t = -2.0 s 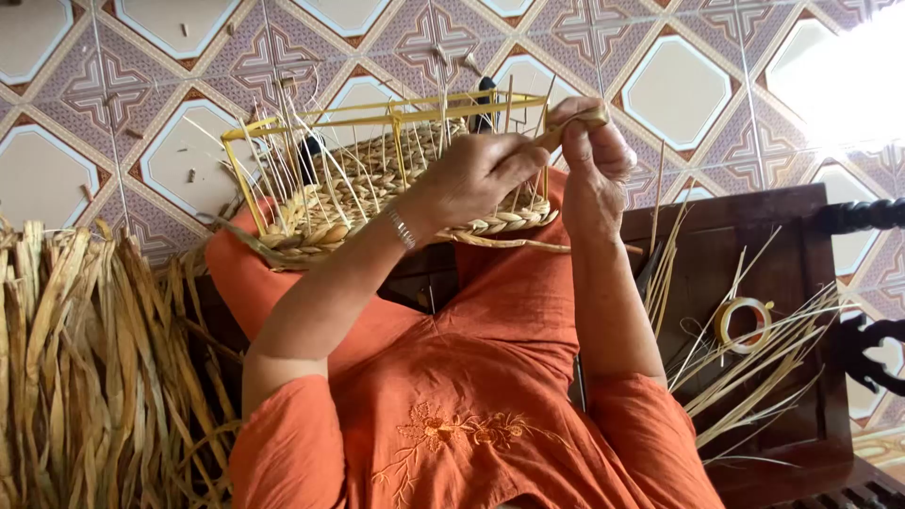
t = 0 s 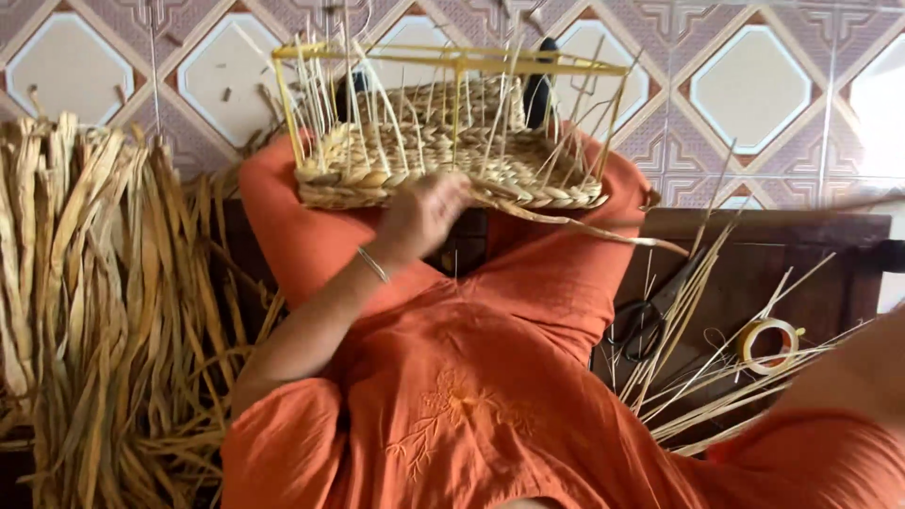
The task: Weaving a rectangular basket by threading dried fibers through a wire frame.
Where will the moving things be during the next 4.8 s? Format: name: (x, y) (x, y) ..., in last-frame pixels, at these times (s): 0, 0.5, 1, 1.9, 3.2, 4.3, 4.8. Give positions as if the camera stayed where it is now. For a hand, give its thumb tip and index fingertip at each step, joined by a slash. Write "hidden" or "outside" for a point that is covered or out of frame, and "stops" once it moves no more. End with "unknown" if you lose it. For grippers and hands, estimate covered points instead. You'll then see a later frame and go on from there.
dried fiber strand: (679, 216) (604, 223) (593, 212) (603, 224) (548, 173) (556, 208) (567, 196)
dried fiber strand with brown tip: (580, 226) (570, 223) (579, 226) (575, 231) (547, 227) (549, 229) (657, 239)
left hand: (473, 206)/(471, 191) (447, 165)/(453, 170) (451, 178)/(459, 171) (462, 181)/(465, 170) (485, 211)/(490, 196) (488, 165)/(492, 125) (487, 210)/(518, 182)

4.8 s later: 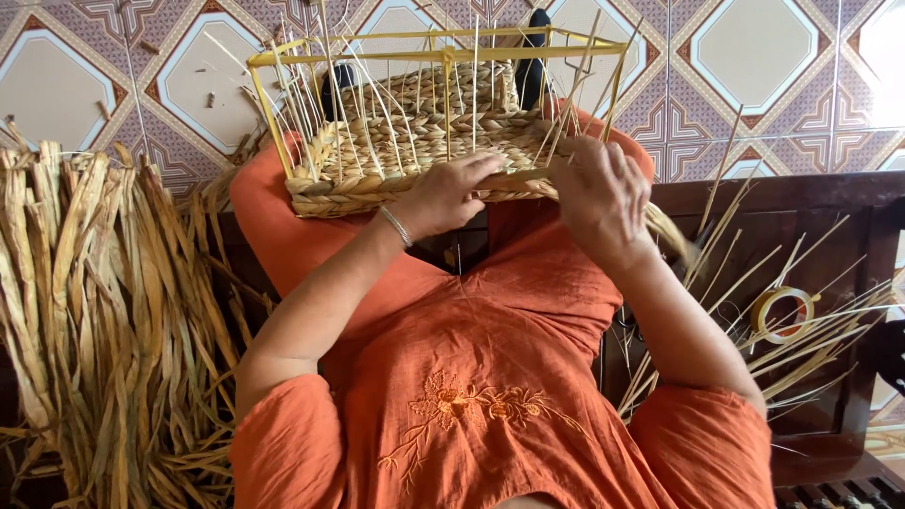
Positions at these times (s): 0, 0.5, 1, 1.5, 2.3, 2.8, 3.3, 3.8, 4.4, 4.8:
woven basket with yellow wire frame: (438, 127) (431, 128) (433, 128) (432, 131) (429, 129) (430, 129) (429, 129) (426, 129) (424, 126) (418, 128)
dried fiber strand: (559, 177) (541, 172) (556, 170) (575, 181) (596, 194) (596, 190) (589, 187) (584, 178) (563, 174) (565, 175)
dried fiber strand with brown tip: (653, 219) (582, 218) (582, 209) (573, 226) (581, 243) (595, 250) (645, 193) (657, 166) hidden hidden
left hand: (476, 196)/(507, 165) (517, 201)/(490, 184) (483, 202)/(496, 188) (487, 172)/(484, 164) (487, 156)/(481, 165) (498, 151)/(495, 121) (511, 168)/(514, 171) (513, 176)/(518, 177) (522, 174)/(518, 165) (498, 181)/(503, 174)
right hand: (569, 166)/(569, 169) (563, 171)/(569, 166) (529, 185)/(544, 166) (510, 178)/(541, 166) (506, 185)/(513, 180) (511, 193)/(519, 189) (543, 180)/(557, 178) (543, 172)/(544, 176) (558, 158)/(579, 176) (531, 168)/(558, 156)

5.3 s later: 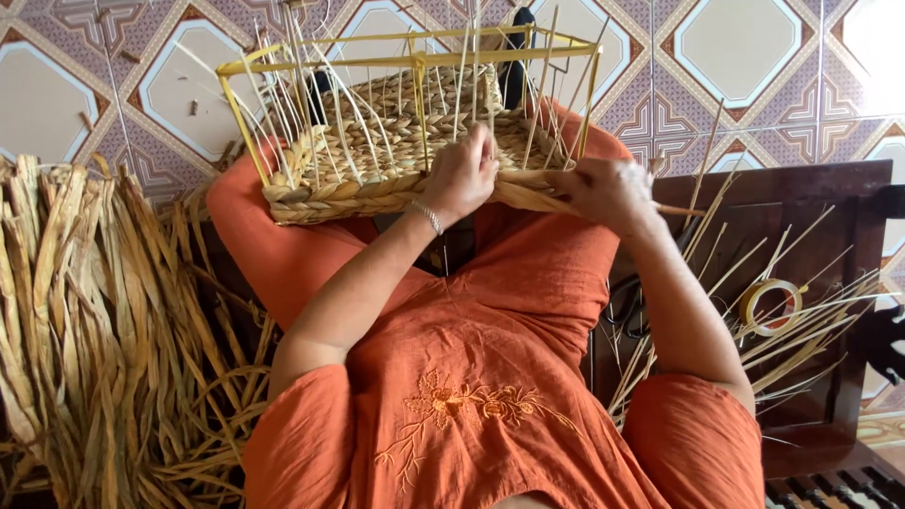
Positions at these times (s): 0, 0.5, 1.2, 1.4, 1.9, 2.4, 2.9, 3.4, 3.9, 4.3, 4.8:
dried fiber strand: (552, 184) (538, 179) (532, 184) (546, 187) (585, 170) (585, 170) (588, 173) (575, 175) (583, 178) (577, 211) (561, 180)
long dried fiber strand: hidden hidden (222, 307) (229, 303) (502, 228) (659, 215) (630, 160) (646, 150) (681, 151) (611, 155) (651, 175)
left hand: (493, 155)/(488, 150) (442, 131)/(445, 120) (161, 277)/(187, 275) (187, 271)/(179, 268) (490, 214)/(477, 205) (484, 169)/(485, 158) (484, 191)/(487, 178) (484, 147)/(492, 121) (498, 191)/(508, 175) (523, 174)/(514, 161) (505, 172)/(502, 175)
right hand: (547, 177)/(574, 187) (558, 166)/(579, 161) (562, 166)/(582, 162) (560, 173)/(586, 166) (549, 197)/(536, 196) (595, 148)/(593, 143) (495, 181)/(520, 175) (538, 211)/(552, 176) (557, 143)/(558, 132) (579, 164)/(575, 163) (533, 167)/(573, 149)

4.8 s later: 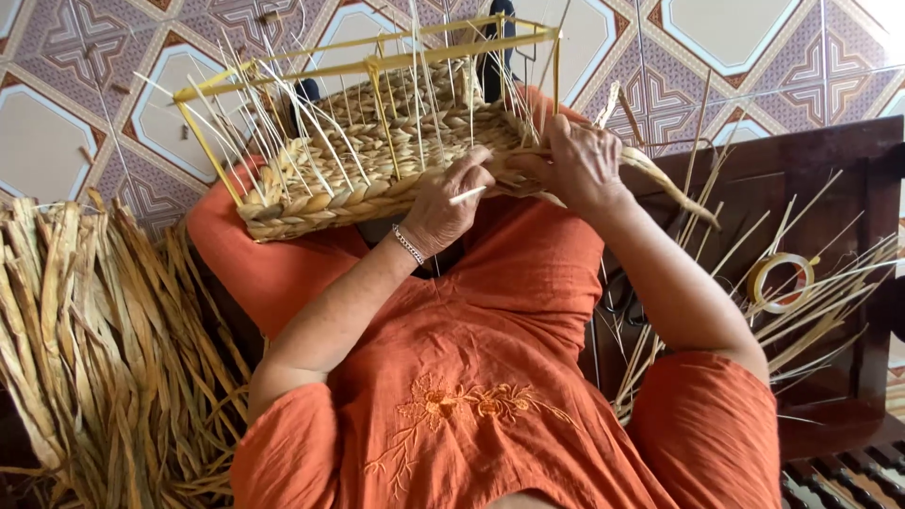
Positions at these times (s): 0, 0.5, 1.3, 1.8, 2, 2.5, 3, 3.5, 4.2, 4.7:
long dried fiber strand: (636, 160) (603, 182) (676, 165) (664, 169) (656, 175) (663, 191) (710, 187) (693, 185) (680, 146) (673, 187)
left hand: (486, 169)/(482, 173) (493, 145)/(487, 101) (519, 188)/(510, 180) (502, 169)/(504, 168) (504, 166)/(500, 164) (510, 140)/(512, 99) (521, 162)/(535, 157) (535, 185)/(542, 168) (543, 166)/(537, 160) (529, 163)/(527, 153)
right hand: (516, 162)/(556, 140) (581, 179)/(607, 181) (572, 139)/(569, 138) (525, 154)/(551, 143) (528, 161)/(551, 126) (555, 182)/(573, 169) (564, 195)/(610, 193) (561, 160)/(578, 162) (572, 157)/(579, 142) (548, 161)/(581, 165)

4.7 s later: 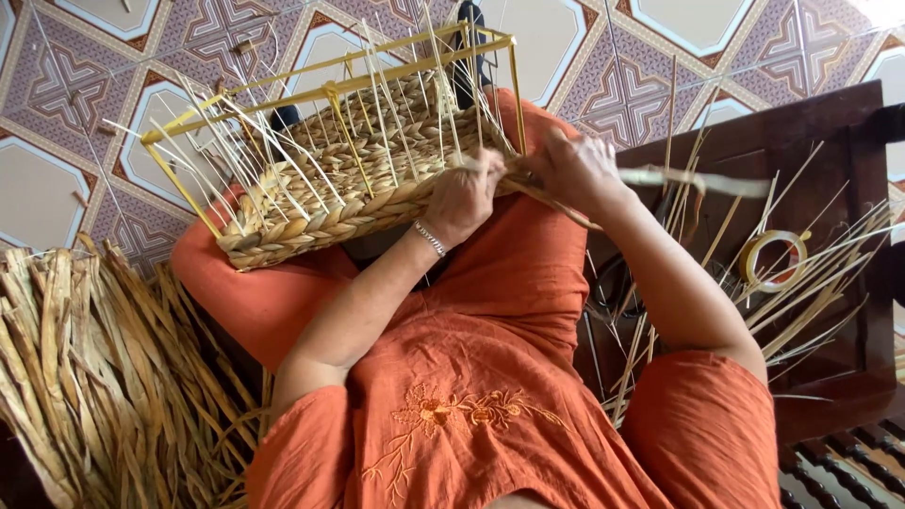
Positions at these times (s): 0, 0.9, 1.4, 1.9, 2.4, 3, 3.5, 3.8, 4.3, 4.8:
woven basket with yellow wire frame: (345, 151) (338, 159) (335, 154) (336, 155) (336, 160) (341, 162) (341, 158) (343, 164) (336, 137) (323, 159)
long dried fiber strand: (643, 177) (615, 180) (644, 99) (519, 26) (493, 66) (488, 69) (498, 66) (494, 53) (361, 101) (288, 197)
left hand: (500, 167)/(496, 158) (498, 159)/(509, 144) (520, 171)/(520, 160) (495, 146)/(476, 131) (490, 150)/(479, 143) (506, 162)/(502, 170) (523, 137)/(511, 151) (530, 141)/(504, 143) (336, 156)/(330, 185) (255, 244)/(263, 246)
right hand: (519, 163)/(553, 164) (642, 188)/(653, 180) (730, 82)/(748, 73) (536, 118)/(546, 93) outside (511, 123)/(496, 110) (559, 114)/(552, 88) (539, 95)/(534, 98) (452, 143)/(427, 137) (356, 222)/(344, 214)

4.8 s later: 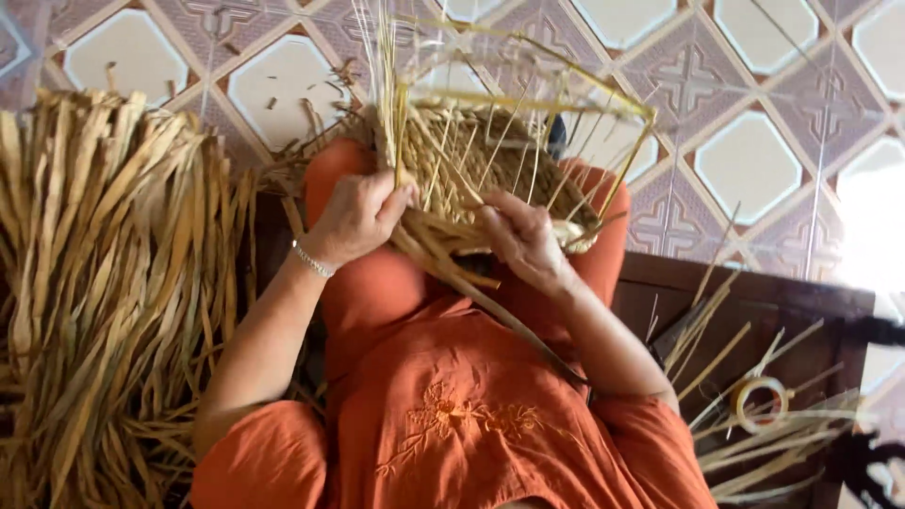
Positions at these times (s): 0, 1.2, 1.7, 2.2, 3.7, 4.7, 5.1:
woven basket with yellow wire frame: (502, 148) (478, 146) (478, 146) (465, 146) (478, 153) stops
long dried fiber strand: (452, 163) (597, 220) (530, 232) (464, 237) (553, 211) (543, 208) (545, 222)
left hand: (410, 184)/(409, 190) (397, 181)/(393, 184) (402, 189)/(394, 203) (399, 189)/(394, 159) (418, 199)/(419, 188) (411, 228)/(407, 219) (406, 207)/(401, 200)
right hand: (489, 212)/(478, 201) (726, 205)/(676, 224) (702, 226)/(675, 259) (420, 232)/(423, 204) (467, 217)/(483, 211) (440, 218)/(456, 206) (439, 223)/(465, 224)

